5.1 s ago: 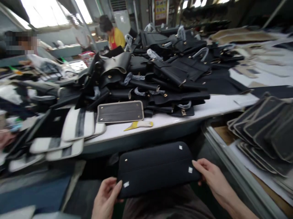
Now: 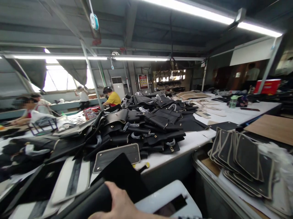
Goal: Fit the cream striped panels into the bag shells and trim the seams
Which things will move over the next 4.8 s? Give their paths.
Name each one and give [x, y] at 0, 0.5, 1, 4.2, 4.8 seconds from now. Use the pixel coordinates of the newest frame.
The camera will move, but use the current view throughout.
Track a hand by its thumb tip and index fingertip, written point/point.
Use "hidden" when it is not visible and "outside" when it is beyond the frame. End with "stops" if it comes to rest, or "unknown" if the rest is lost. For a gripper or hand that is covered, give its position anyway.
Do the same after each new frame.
black bag shell with metal studs: [103, 192] hidden outside outside outside
right hand: outside/[101, 189] outside outside outside outside

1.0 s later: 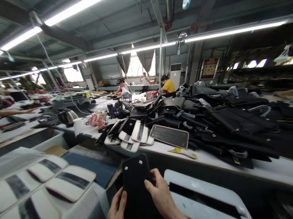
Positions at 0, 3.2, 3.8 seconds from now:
black bag shell with metal studs: [137, 187] [148, 200] [154, 198]
left hand: [124, 191]/[124, 188] [131, 193]/[123, 188] [139, 189]/[137, 182]
right hand: [147, 181]/[146, 177] [159, 185]/[161, 182] [166, 179]/[167, 185]

